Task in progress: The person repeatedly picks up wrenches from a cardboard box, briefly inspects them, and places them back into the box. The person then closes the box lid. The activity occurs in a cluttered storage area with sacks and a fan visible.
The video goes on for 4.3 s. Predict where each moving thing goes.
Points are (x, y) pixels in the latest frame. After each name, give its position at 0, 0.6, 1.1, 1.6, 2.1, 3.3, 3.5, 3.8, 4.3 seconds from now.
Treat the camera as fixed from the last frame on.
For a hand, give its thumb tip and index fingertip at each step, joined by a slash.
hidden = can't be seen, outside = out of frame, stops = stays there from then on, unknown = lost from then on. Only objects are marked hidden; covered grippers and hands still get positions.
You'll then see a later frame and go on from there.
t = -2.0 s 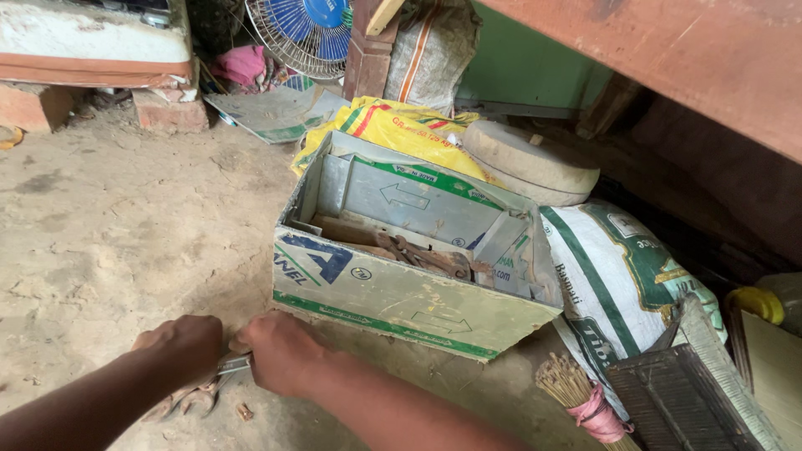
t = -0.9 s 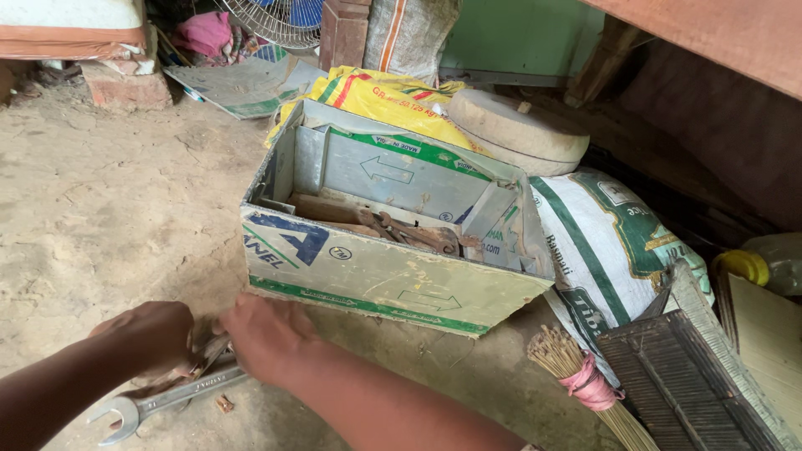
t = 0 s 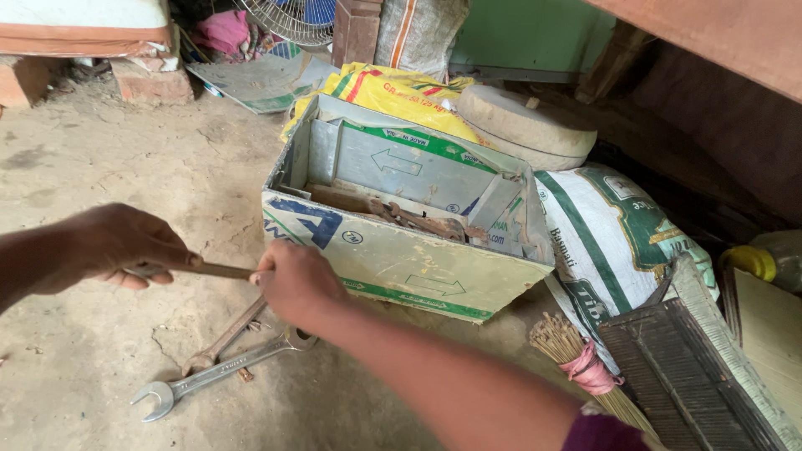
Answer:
rusty brown wrench: (215, 269) (209, 207) (314, 142) (387, 189) (377, 220) (379, 219) (379, 218) (382, 218) (384, 208)
left hand: (190, 260)/(185, 264) (151, 168)/(161, 177) (241, 112)/(240, 105) (351, 192)/(355, 189) (301, 226)/(307, 223) (340, 230)/(352, 199) (341, 232)/(348, 199) (345, 229)/(350, 192) (358, 200)/(365, 170)
right hand: (253, 278)/(265, 280) (246, 223)/(254, 222) (368, 152)/(374, 150) (429, 210)/(439, 194) (420, 226)/(423, 218) (415, 225)/(417, 224) (414, 224)/(418, 222) (413, 224)/(419, 221) (433, 213)/(426, 200)

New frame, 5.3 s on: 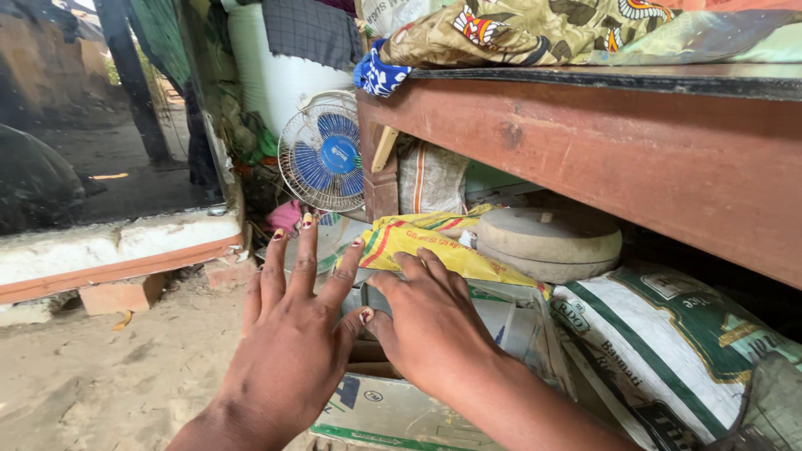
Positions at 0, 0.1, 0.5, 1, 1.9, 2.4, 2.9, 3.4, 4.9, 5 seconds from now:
open grey box with green stripes: (432, 370) (432, 370) (432, 370) (432, 370) (432, 370) (432, 370) (413, 371) (350, 365) (187, 364) (187, 364)
left hand: (355, 316)/(357, 239) (355, 317)/(356, 240) (348, 312)/(344, 234) (348, 292)/(336, 203) (333, 353)/(330, 257) (362, 393)/(363, 334) (338, 411)/(345, 383) (284, 398)/(298, 375) (183, 434)/(199, 403) outside/(229, 434)
right hand: (374, 322)/(375, 274) (375, 321)/(375, 270) (362, 327)/(368, 264) (360, 327)/(355, 244) (360, 395)/(348, 294) (387, 412)/(376, 330) (401, 413)/(396, 392) (345, 421)/(337, 385) (226, 405)/(228, 401) (255, 424)/(250, 423)

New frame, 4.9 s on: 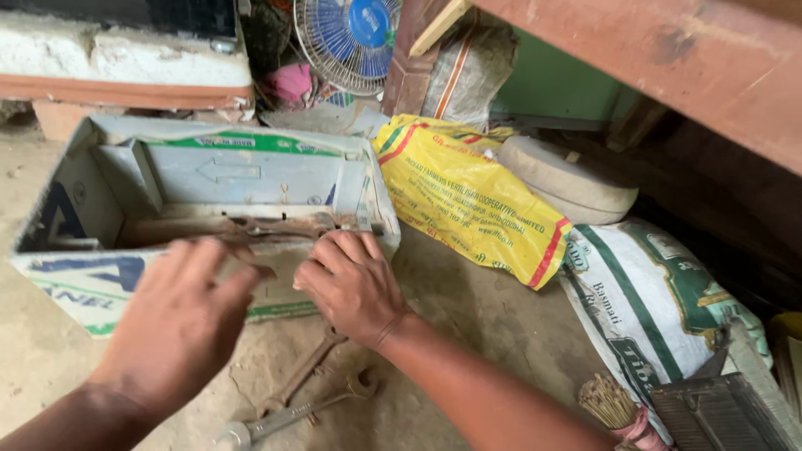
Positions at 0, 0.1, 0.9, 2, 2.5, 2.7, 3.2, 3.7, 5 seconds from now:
rusty brown open-ended wrench: (303, 371) (303, 371) (292, 386) (290, 311) (288, 263) (283, 235) (261, 192) (246, 233) hidden
left hand: (240, 303)/(258, 274) (278, 340)/(288, 313) (277, 413)/(261, 415) (246, 303)/(223, 293) (227, 263)/(205, 237) (221, 233)/(203, 209) (204, 210)/(191, 174) (200, 233)/(204, 219) (235, 226)/(240, 214)
right hand: (300, 283)/(305, 279) (324, 308)/(319, 306) (335, 382)/(313, 364) (347, 330)/(341, 303) (348, 284)/(347, 256) (346, 251)/(348, 222) (323, 197)/(316, 176) (287, 245)/(278, 228) (292, 235)/(268, 226)

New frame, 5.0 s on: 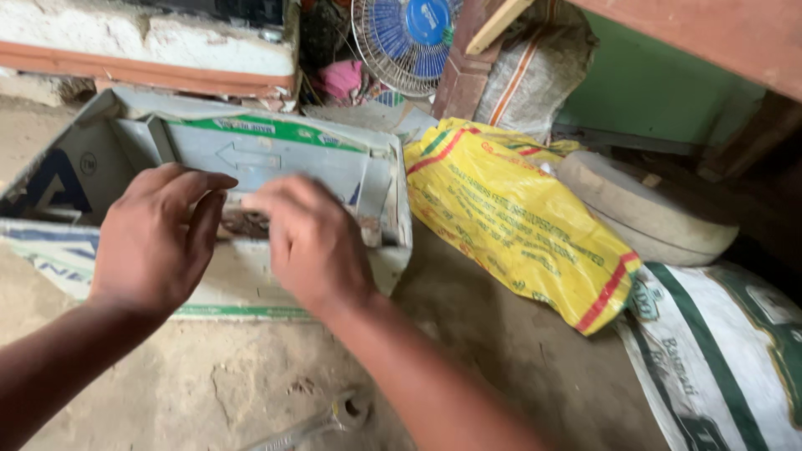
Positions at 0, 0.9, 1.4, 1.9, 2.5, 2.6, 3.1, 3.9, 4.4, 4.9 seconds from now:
large silver wrench: (294, 436) (300, 407) (301, 421) (293, 379) (277, 229) (279, 206) (275, 150) (260, 214) (259, 225) (259, 238)
left hand: (219, 195)/(227, 183) (269, 426)/(255, 418) (269, 447)/(248, 438) (267, 407)/(250, 404) (233, 240)/(187, 206) (234, 217)/(194, 170) (233, 156)/(209, 104) (231, 253)/(213, 197) (217, 255)/(247, 207) (228, 252)/(243, 228)
right hand: (276, 211)/(248, 197) (340, 406)/(333, 390) (341, 399)/(334, 399) (333, 361)/(328, 352) (338, 230)/(339, 199) (340, 207)/(342, 180) (307, 181)/(315, 152) (305, 229)/(315, 220) (293, 248)/(312, 231) (284, 254)/(297, 228)

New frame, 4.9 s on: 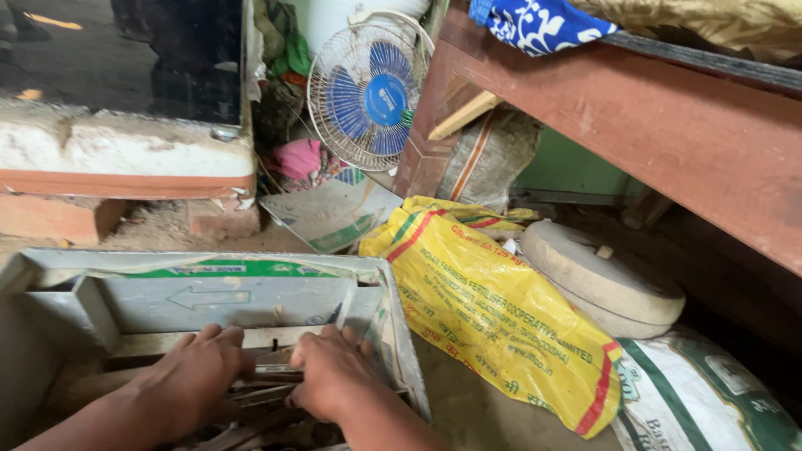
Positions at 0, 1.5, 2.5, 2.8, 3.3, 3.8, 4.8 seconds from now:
large silver wrench: (266, 393) (219, 419) (220, 385) (203, 357) (229, 396) (236, 394) (210, 332)
rusty brown wrench: hidden (274, 408) (258, 400) (248, 369) (249, 393) (249, 384) (328, 295)
rusty brown open-ended wrench: hidden (199, 428) (190, 409) (158, 403) (187, 400) (204, 394) (222, 360)
left hand: (230, 414)/(242, 376) (157, 415)/(164, 361) (146, 377)/(139, 357) (109, 355)/(83, 323) (138, 369)/(158, 350) (181, 408)/(174, 397) (168, 378)/(152, 353)
right hand: (293, 404)/(301, 367) (296, 427)/(295, 396) (296, 426)/(303, 397) (302, 389)/(304, 368) (281, 411)/(285, 390) (280, 408)/(287, 387) (338, 317)/(344, 315)

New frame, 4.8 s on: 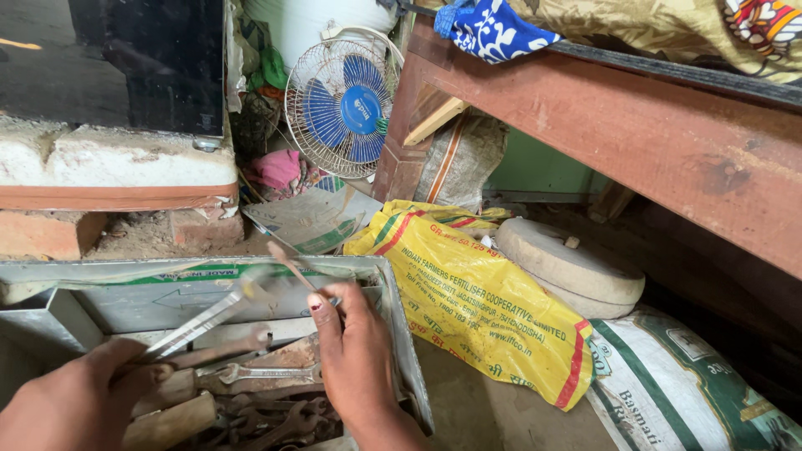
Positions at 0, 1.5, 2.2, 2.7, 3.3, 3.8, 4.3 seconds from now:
large silver wrench: (194, 328) (196, 396) (159, 398) (167, 396) (183, 405) (174, 382) (163, 383)
rusty brown wrench: (307, 281) (218, 402) (177, 377) (177, 373) (198, 388) (188, 363) (172, 367)
rusty brown open-ended wrench: (207, 355) (208, 383) (199, 371) (196, 360) (216, 372) (204, 347) (186, 346)
left hand: (154, 373)/(136, 351) (201, 400)/(191, 414) (162, 366)/(171, 374) (147, 363)/(155, 346) (173, 372)/(154, 324) (172, 340)/(180, 311) (155, 339)/(158, 322)
right hand: (317, 300)/(324, 299) (234, 413)/(215, 377) (292, 389)/(271, 379) (291, 443)/(269, 402) outside/(266, 412) (278, 448)/(250, 410) (278, 380)/(274, 376)

